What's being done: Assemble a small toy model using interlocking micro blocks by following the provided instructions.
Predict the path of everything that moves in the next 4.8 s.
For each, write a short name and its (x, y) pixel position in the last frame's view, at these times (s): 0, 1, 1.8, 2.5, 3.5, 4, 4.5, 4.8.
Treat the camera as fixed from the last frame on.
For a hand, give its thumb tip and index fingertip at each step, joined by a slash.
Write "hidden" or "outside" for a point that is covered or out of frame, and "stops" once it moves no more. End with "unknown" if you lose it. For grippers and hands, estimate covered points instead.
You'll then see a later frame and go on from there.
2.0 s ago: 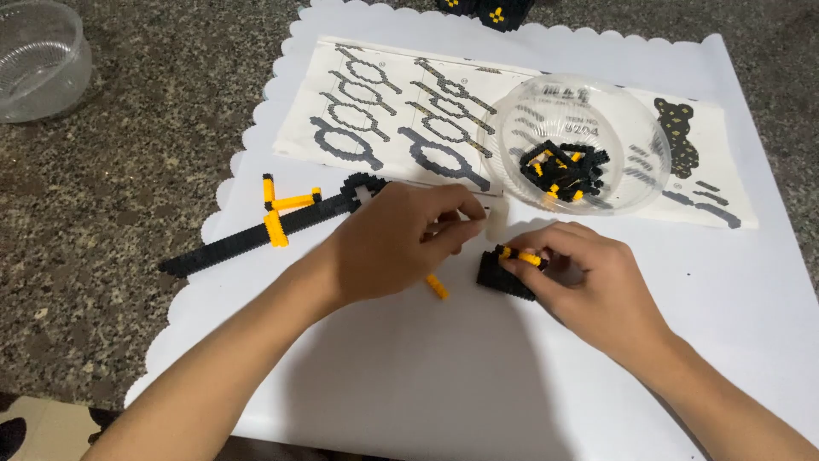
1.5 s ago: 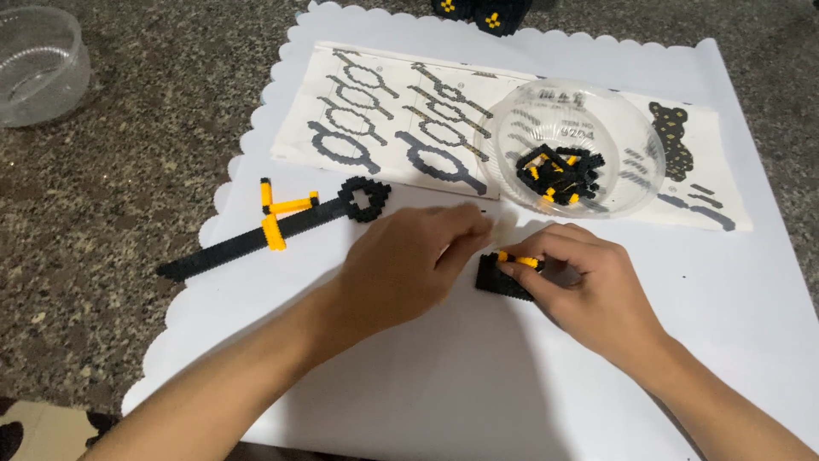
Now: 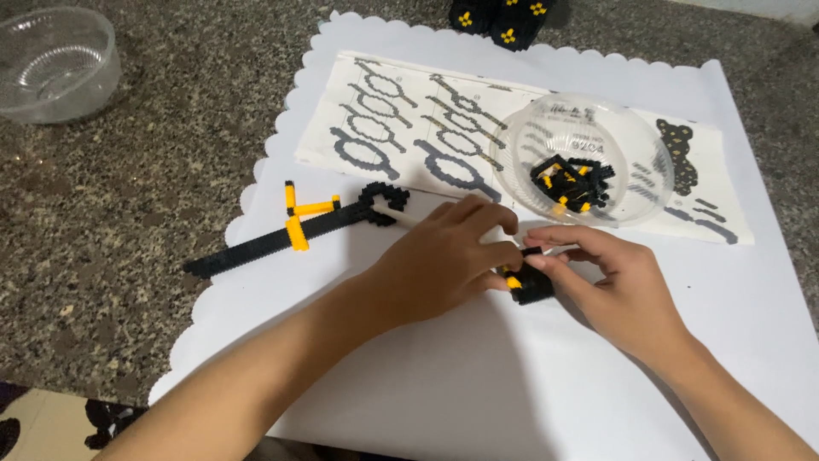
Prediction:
black and yellow block assembly: (529, 280) (530, 249) (527, 287) stops
clear plastic bowl of micro blocks: (586, 163) (586, 163) (601, 170) (602, 185) (605, 188) (605, 192) (599, 180) (595, 170)
left hand: (501, 280)/(512, 265) (516, 262)/(532, 225) (509, 301)/(528, 277) (530, 293)/(551, 239) (527, 293)/(549, 246) (524, 293)/(547, 244) (508, 294)/(549, 264) (506, 287)/(540, 266)
right hand: (538, 261)/(530, 237) (542, 275)/(545, 220) (559, 268)/(576, 249) (580, 241)/(562, 226) (576, 245)/(568, 215) (570, 254)/(549, 238) (600, 244)/(576, 219) (622, 227)/(613, 228)

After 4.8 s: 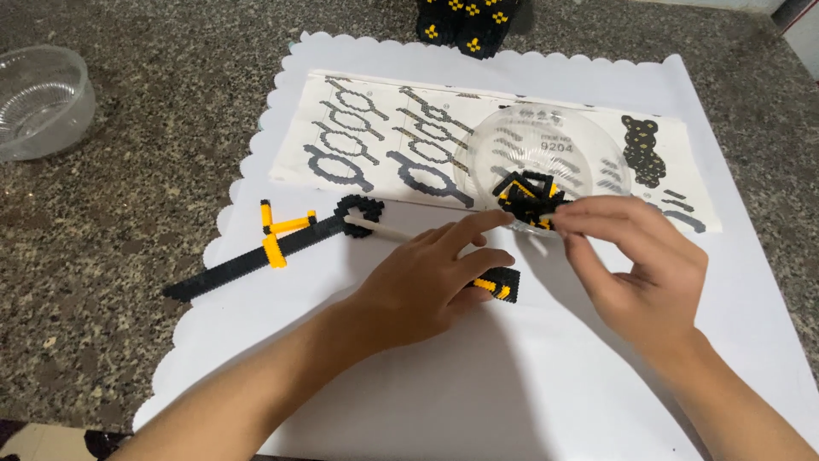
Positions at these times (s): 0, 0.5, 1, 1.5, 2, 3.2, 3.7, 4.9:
black and yellow block assembly: (496, 284) (494, 273) (493, 270) (492, 272) (491, 268) (493, 269) (491, 270) (490, 299)
left hand: (472, 287)/(501, 265) (479, 276)/(483, 271) (480, 275)/(484, 267) (477, 273)/(481, 270) (478, 275)/(482, 268) (477, 276)/(481, 270) (478, 278)/(480, 272) (429, 289)/(508, 234)
right hand: (569, 223)/(560, 225) (513, 278)/(506, 270) (511, 283)/(507, 257) (505, 285)/(505, 262) (502, 284)/(506, 258) (508, 282)/(504, 273) (510, 284)/(498, 281) (490, 312)/(488, 277)

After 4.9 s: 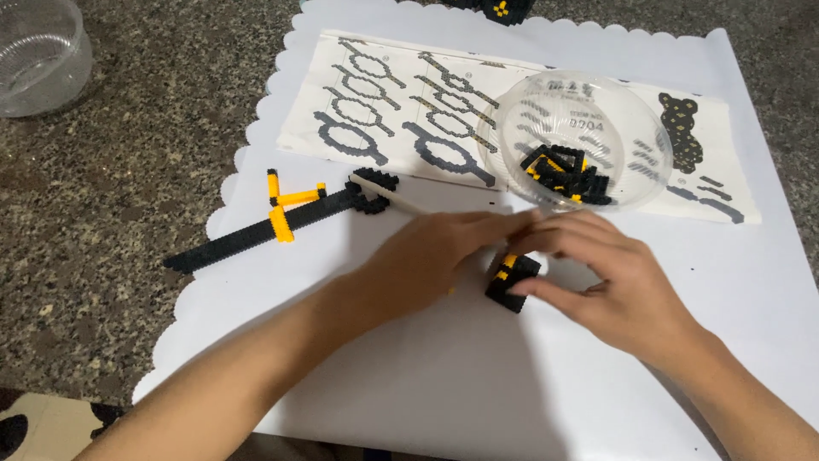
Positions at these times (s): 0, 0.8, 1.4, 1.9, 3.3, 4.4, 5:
black and yellow block assembly: (512, 280) (521, 274) (523, 275) (526, 274) (534, 263) (525, 259) (518, 262)
small white plastic hammer: (390, 196) (519, 218) (521, 235) (515, 235) (378, 243) stops
left hand: (444, 267)/(532, 213) (494, 219)/(505, 224) (487, 247)/(506, 238) (486, 261)/(519, 223) (512, 262)/(515, 254) (511, 277)/(533, 235) (497, 284)/(522, 252)
right hand: (511, 293)/(510, 257) (516, 270)/(518, 267) (523, 271)/(523, 273) (527, 269)/(518, 263) (549, 233)/(530, 239) (602, 189)/(598, 190) (552, 243)/(554, 212)

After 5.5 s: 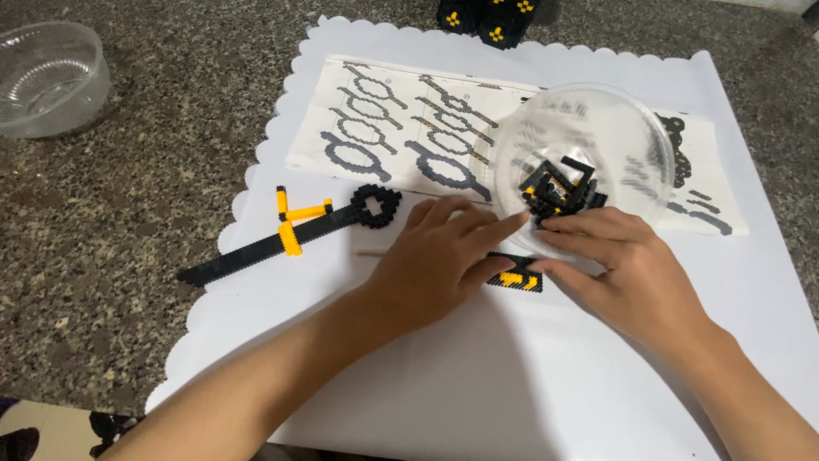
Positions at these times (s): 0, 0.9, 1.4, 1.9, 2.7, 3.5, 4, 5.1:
black and yellow block assembly: (516, 274) (521, 287) (520, 285) (513, 266) (486, 252) stops
clear plastic bowl of micro blocks: (581, 172) (588, 183) (595, 171) (583, 162) (585, 153) stops
left hand: (506, 263)/(521, 218) (518, 280)/(522, 244) (523, 302)/(537, 242) (498, 271)/(510, 263) (483, 216)/(482, 221) (415, 178)/(428, 160) (481, 263)/(497, 250) (482, 259)/(488, 254)
right hand: (535, 269)/(536, 236) (555, 246)/(530, 223) (555, 247)/(539, 242) (573, 225)/(566, 212) (557, 242)/(547, 230) (548, 241)/(541, 238) (520, 263)/(515, 259) (510, 264)/(510, 255)

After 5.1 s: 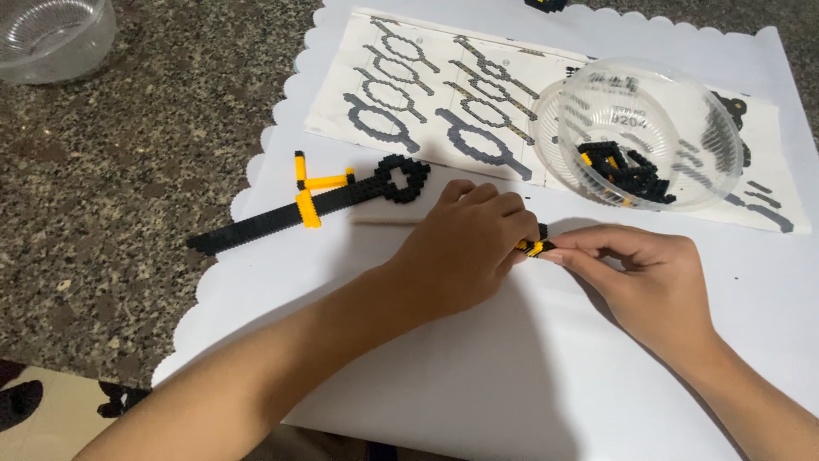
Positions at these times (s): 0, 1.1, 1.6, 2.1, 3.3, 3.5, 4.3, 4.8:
black and yellow block assembly: (532, 242) (535, 240) (536, 241) (560, 233) (567, 254) (542, 236) (553, 231) (549, 233)
small white plastic hammer: (389, 220) (389, 220) (389, 220) (478, 219) (594, 235) (545, 201) (395, 225) (395, 225)
left hand: (517, 247)/(524, 242) (518, 242)/(525, 248) (522, 245)/(525, 251) (476, 225)/(477, 201) (557, 246)/(574, 225) (521, 197)/(522, 196) (548, 250)/(561, 205) (529, 245)/(544, 207)
right hand: (551, 255)/(551, 244) (558, 266)/(551, 243) (560, 266)/(545, 248) (544, 261)/(567, 215) (544, 278)/(555, 228) (563, 269)/(549, 199) (576, 256)/(583, 204) (569, 258)/(577, 217)

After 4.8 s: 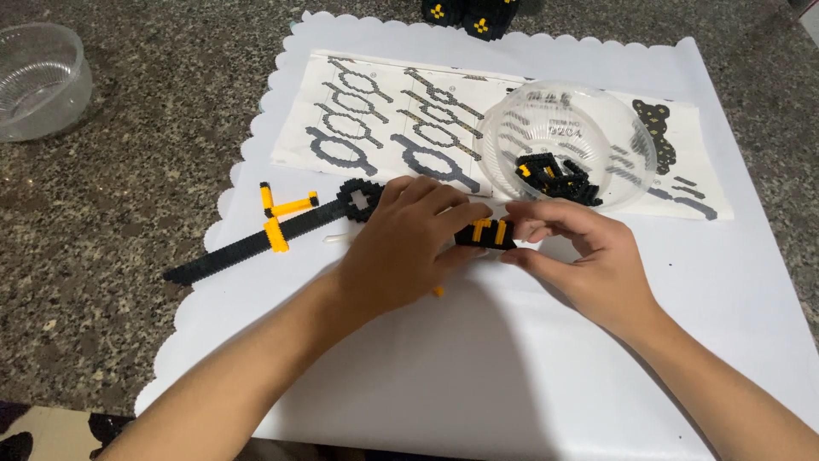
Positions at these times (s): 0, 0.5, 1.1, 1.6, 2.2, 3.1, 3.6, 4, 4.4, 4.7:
black and yellow block assembly: (486, 234) (487, 236) (487, 236) (487, 237) (480, 238) (492, 250) (486, 259) (486, 259) (487, 259) (482, 255)
clear plastic bowl of micro blocks: (567, 147) (567, 147) (567, 147) (567, 147) (567, 147) (577, 153) stops
left hand: (475, 247)/(483, 212) (474, 248)/(484, 217) (470, 250)/(483, 219) (473, 251)/(485, 219) (456, 246)/(474, 227) (486, 263)/(486, 234) (469, 268)/(475, 251) (468, 269)/(472, 253) (474, 268)/(476, 253) (448, 284)/(470, 226)
right hand: (507, 256)/(509, 219) (508, 257)/(508, 222) (511, 255)/(511, 226) (512, 258)/(517, 234) (553, 224)/(554, 200) (566, 204)/(558, 191) (555, 216)/(562, 204) (544, 241)/(561, 210) (548, 238)/(543, 222) (594, 184)/(573, 182)

